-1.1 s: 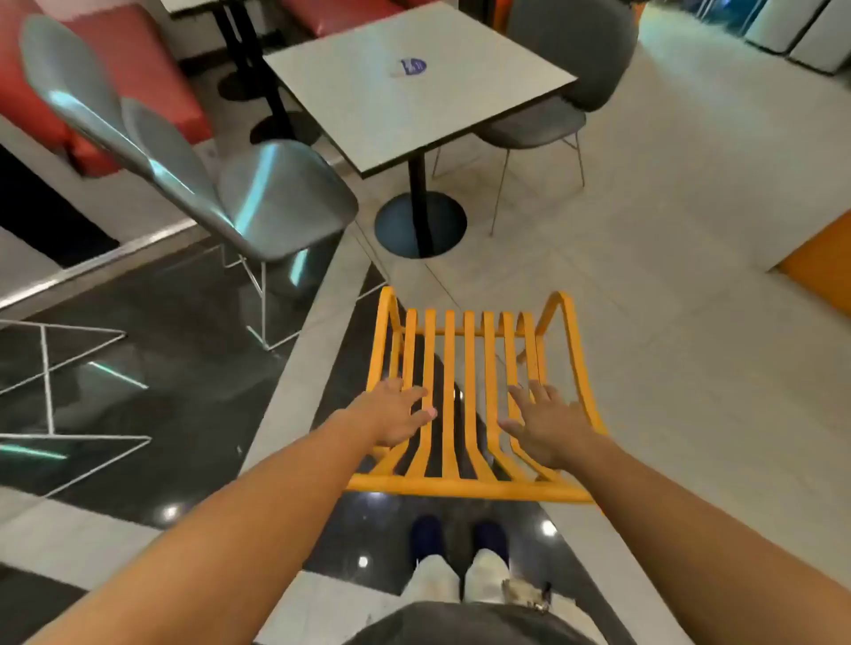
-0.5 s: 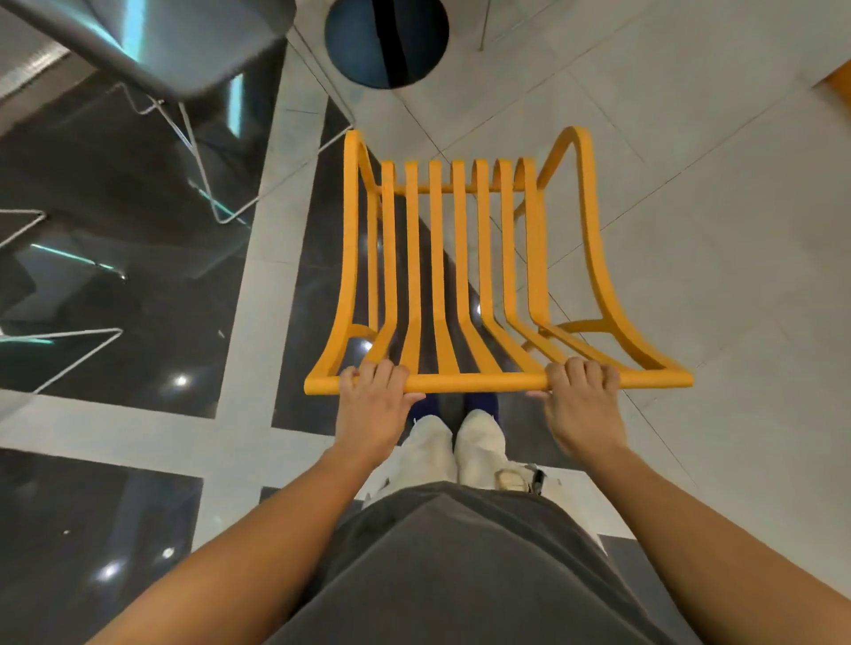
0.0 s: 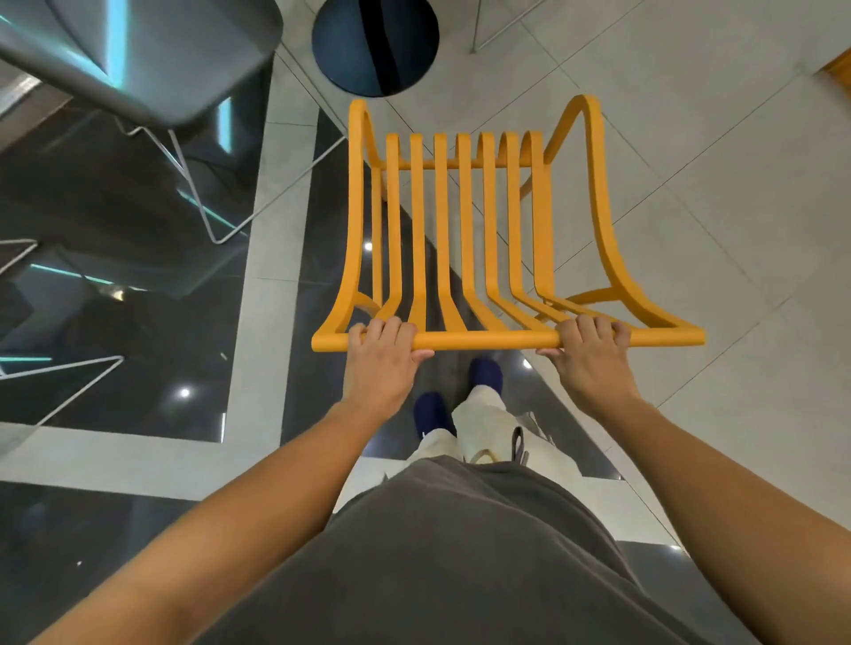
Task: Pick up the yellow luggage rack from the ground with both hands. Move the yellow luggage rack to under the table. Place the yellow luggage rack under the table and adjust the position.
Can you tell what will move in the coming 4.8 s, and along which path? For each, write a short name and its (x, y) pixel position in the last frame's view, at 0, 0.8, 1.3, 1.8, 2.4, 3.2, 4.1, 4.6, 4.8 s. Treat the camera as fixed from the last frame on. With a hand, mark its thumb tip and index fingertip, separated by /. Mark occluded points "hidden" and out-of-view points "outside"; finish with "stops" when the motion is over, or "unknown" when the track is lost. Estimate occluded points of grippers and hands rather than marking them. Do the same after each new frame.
yellow slatted chair (luggage rack): (479, 242) (493, 35) outside outside outside outside outside outside outside
left hand: (426, 346)/(404, 336) (437, 136)/(414, 136) (461, 46)/(436, 56) (509, 21)/(483, 37) outside/(509, 15) (636, 28)/(599, 60) outside outside outside
right hand: (545, 342)/(569, 341) (551, 128)/(570, 128) (569, 34)/(589, 30) outside outside outside outside outside outside

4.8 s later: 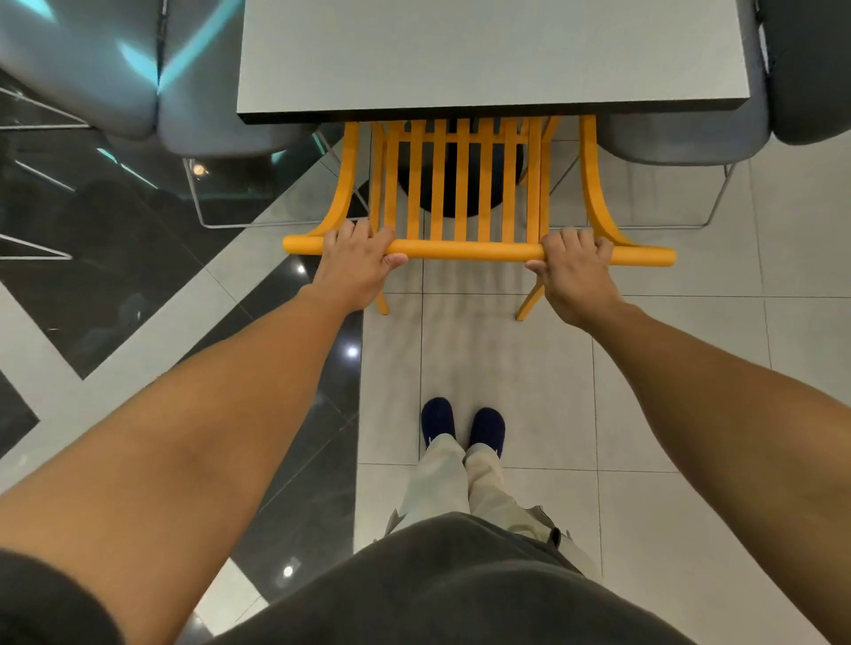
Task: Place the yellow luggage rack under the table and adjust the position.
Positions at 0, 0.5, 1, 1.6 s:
left hand: (399, 251)/(385, 242) (419, 255)/(403, 244) (410, 252)/(388, 245) (417, 258)/(394, 252)
right hand: (535, 254)/(549, 253) (554, 253)/(568, 253) (542, 254)/(557, 253) (546, 259)/(560, 258)

